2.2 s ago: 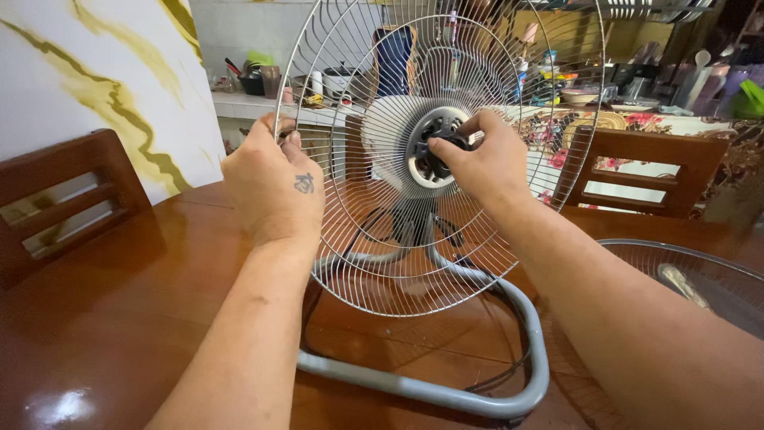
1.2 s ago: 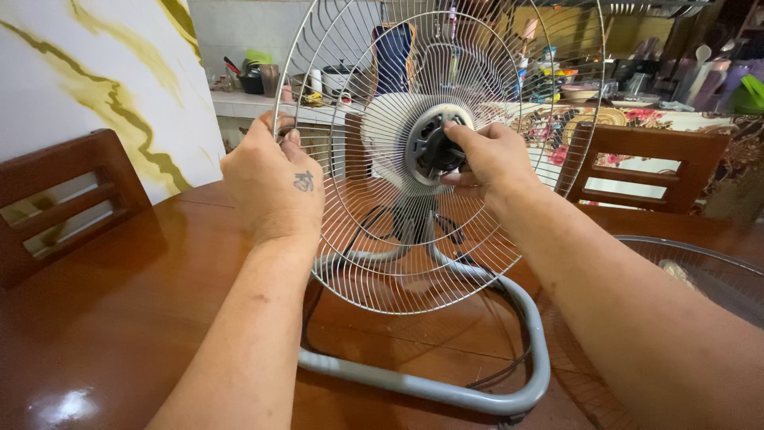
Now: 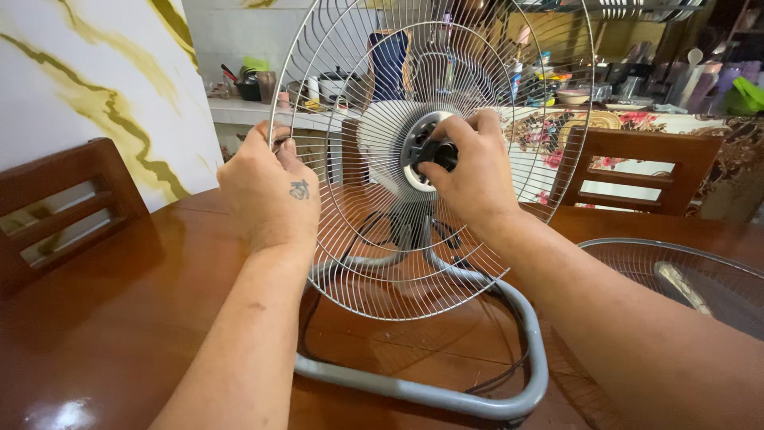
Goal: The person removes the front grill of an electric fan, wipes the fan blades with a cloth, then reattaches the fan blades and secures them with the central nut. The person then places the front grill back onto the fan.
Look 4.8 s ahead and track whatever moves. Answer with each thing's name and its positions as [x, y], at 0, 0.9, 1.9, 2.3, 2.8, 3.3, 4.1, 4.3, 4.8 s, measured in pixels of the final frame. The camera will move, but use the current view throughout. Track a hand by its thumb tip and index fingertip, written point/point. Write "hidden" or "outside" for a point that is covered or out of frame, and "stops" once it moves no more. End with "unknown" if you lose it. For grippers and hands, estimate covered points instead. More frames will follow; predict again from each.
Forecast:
right hand: [426, 169]/[437, 137] [431, 147]/[457, 141] [452, 124]/[466, 147] [420, 177]/[436, 126] [431, 163]/[445, 138] [434, 147]/[457, 140] [454, 137]/[467, 148] [456, 138]/[463, 146] [417, 178]/[434, 123]

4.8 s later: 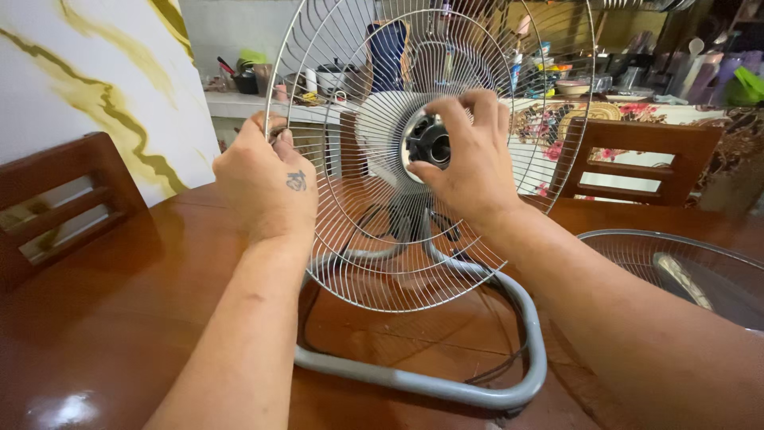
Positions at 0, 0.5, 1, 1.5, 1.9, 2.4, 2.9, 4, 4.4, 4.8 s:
right hand: [415, 169]/[431, 113] [429, 167]/[435, 127] [425, 157]/[448, 123] [426, 146]/[457, 133] [428, 138]/[462, 137] [415, 157]/[459, 107] [433, 176]/[422, 128] [427, 163]/[441, 123] [426, 165]/[446, 119] [424, 171]/[448, 120]

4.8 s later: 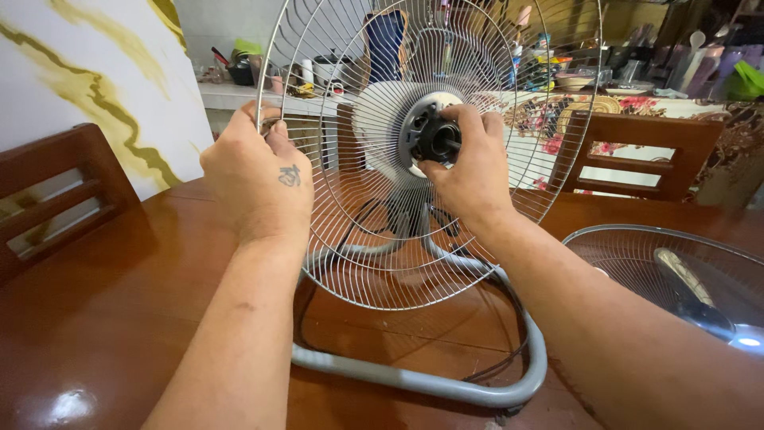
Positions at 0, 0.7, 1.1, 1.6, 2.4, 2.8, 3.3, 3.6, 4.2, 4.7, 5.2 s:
right hand: [424, 166]/[448, 114] [416, 155]/[458, 123] [414, 147]/[466, 128] [416, 158]/[423, 116] [428, 141]/[446, 118] [430, 130]/[451, 118] [441, 121]/[458, 130] [451, 119]/[460, 131] [421, 141]/[453, 106] [426, 164]/[435, 116] [423, 145]/[449, 114]

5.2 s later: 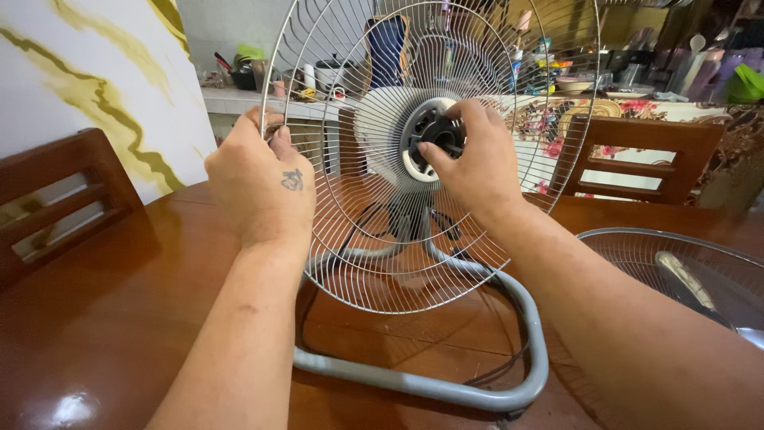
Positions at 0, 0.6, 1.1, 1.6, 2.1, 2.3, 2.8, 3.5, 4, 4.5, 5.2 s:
right hand: [426, 149]/[452, 118] [441, 125]/[462, 134] [421, 163]/[451, 109] [427, 165]/[441, 117] [419, 165]/[464, 124] [417, 170]/[468, 136] [421, 166]/[463, 170] [429, 173]/[447, 120] [425, 151]/[466, 131] [420, 167]/[469, 123] [424, 150]/[469, 142]

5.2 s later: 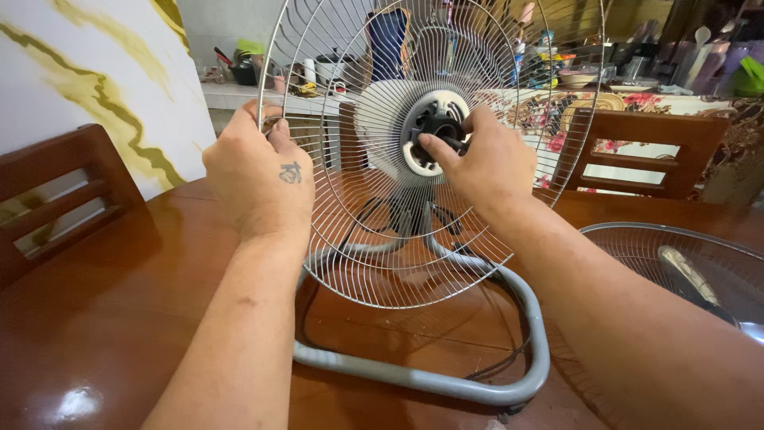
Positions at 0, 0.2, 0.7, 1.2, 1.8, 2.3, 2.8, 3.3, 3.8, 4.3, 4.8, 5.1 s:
right hand: [423, 143]/[468, 134] [418, 161]/[466, 152] [422, 177]/[451, 167] [443, 173]/[447, 109] [424, 159]/[462, 125] [427, 165]/[459, 119] [423, 151]/[466, 149] [418, 159]/[469, 127] [426, 161]/[441, 116] [428, 123]/[464, 126] [445, 114]/[450, 137] [458, 119]/[448, 154]

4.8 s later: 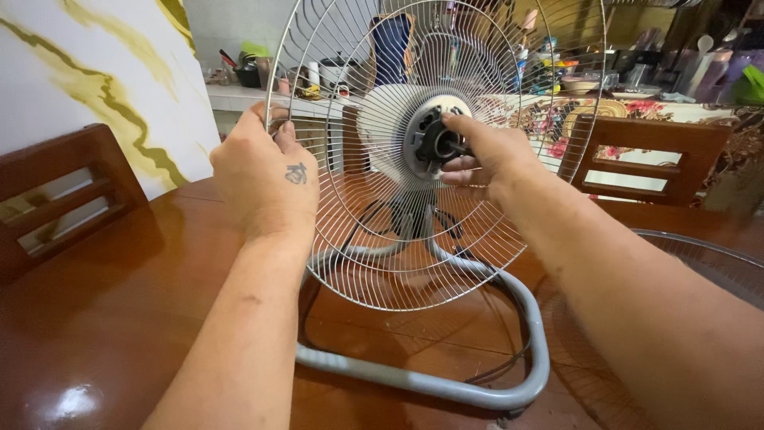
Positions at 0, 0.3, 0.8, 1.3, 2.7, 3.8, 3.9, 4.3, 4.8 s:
right hand: [450, 119]/[454, 141] [462, 124]/[451, 159] [466, 142]/[443, 162] [465, 156]/[473, 115] [440, 128]/[462, 149] [430, 162]/[449, 125] [428, 156]/[451, 130] [431, 134]/[464, 141] [443, 121]/[466, 142]

